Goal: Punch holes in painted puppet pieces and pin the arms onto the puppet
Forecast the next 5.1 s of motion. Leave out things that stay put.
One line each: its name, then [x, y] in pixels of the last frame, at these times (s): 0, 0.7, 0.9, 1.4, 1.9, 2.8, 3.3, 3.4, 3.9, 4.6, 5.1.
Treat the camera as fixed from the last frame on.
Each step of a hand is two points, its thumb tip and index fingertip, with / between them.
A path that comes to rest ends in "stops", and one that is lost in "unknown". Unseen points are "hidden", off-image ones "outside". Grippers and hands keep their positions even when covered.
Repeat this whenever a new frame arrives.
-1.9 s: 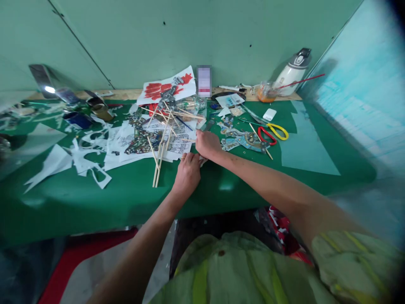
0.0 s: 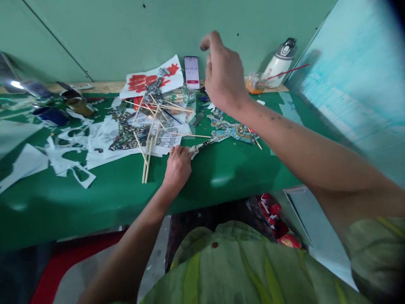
hole punch pliers with cloth-wrapped handle: [194, 151] [193, 149] [191, 149] [183, 143] [177, 146] [185, 149] stops
blue painted puppet piece: [241, 133] [229, 128] [244, 130] [220, 127] [218, 129] [219, 131] [220, 134] stops
left hand: [190, 153]/[192, 157] [190, 153]/[190, 150] [189, 152]/[189, 150] [176, 149]/[177, 151] [180, 150]/[174, 145] [217, 141]/[215, 143] [219, 144]/[218, 146] [220, 144]/[219, 147] [221, 146]/[219, 146] [225, 147]/[223, 155] [218, 155]/[219, 153]
right hand: [213, 65]/[200, 52] [228, 129]/[219, 121] [224, 142]/[217, 128] [227, 134]/[216, 129] [228, 130]/[215, 123] [228, 131]/[218, 123] [228, 132]/[217, 126] [228, 132]/[217, 127] [228, 132]/[217, 126] [229, 132]/[218, 126] [231, 134]/[219, 131]

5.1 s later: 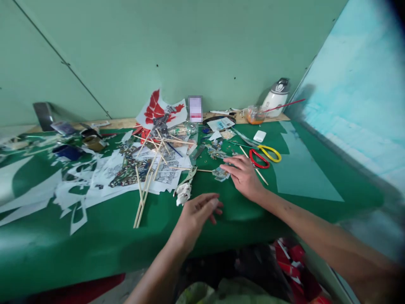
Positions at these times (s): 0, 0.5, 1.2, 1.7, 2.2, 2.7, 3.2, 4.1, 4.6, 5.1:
blue painted puppet piece: [221, 173] [226, 184] [229, 182] [222, 176] [216, 167] [215, 167] [217, 169] [220, 172] stops
left hand: [218, 199]/[220, 194] [229, 191]/[225, 190] [230, 192]/[233, 192] [227, 193]/[228, 191] [220, 178]/[219, 179] [219, 178]/[219, 179] [221, 180]/[221, 182] [225, 185]/[226, 185] stops
right hand: [232, 170]/[220, 167] [236, 183]/[223, 177] [232, 181]/[234, 183] [224, 176]/[227, 178] [229, 161]/[229, 166] [244, 171]/[243, 175] [242, 177]/[238, 180] [235, 179]/[237, 178] stops

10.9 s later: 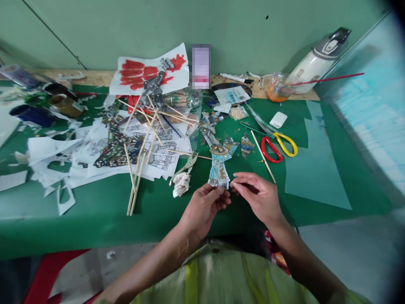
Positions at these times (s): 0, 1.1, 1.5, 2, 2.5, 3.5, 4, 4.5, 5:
right hand: [236, 185]/[235, 177] [236, 191]/[234, 184] [237, 192]/[237, 185] [234, 195]/[232, 187] [232, 191]/[232, 183] [233, 191]/[233, 181] [232, 190]/[233, 184] [237, 186]/[234, 182] [236, 186]/[232, 183]

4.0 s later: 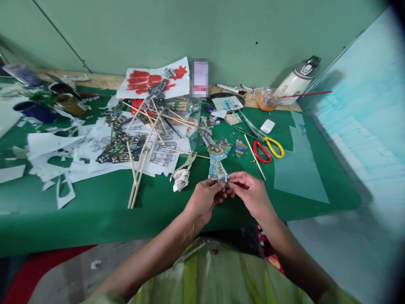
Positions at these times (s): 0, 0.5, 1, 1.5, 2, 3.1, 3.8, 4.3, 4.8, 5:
right hand: [228, 183]/[228, 179] [232, 180]/[230, 177] [231, 180]/[228, 178] [231, 182]/[229, 181] [233, 183]/[231, 180] [233, 184]/[233, 183] [235, 182]/[233, 183] [233, 183]/[232, 186] stops

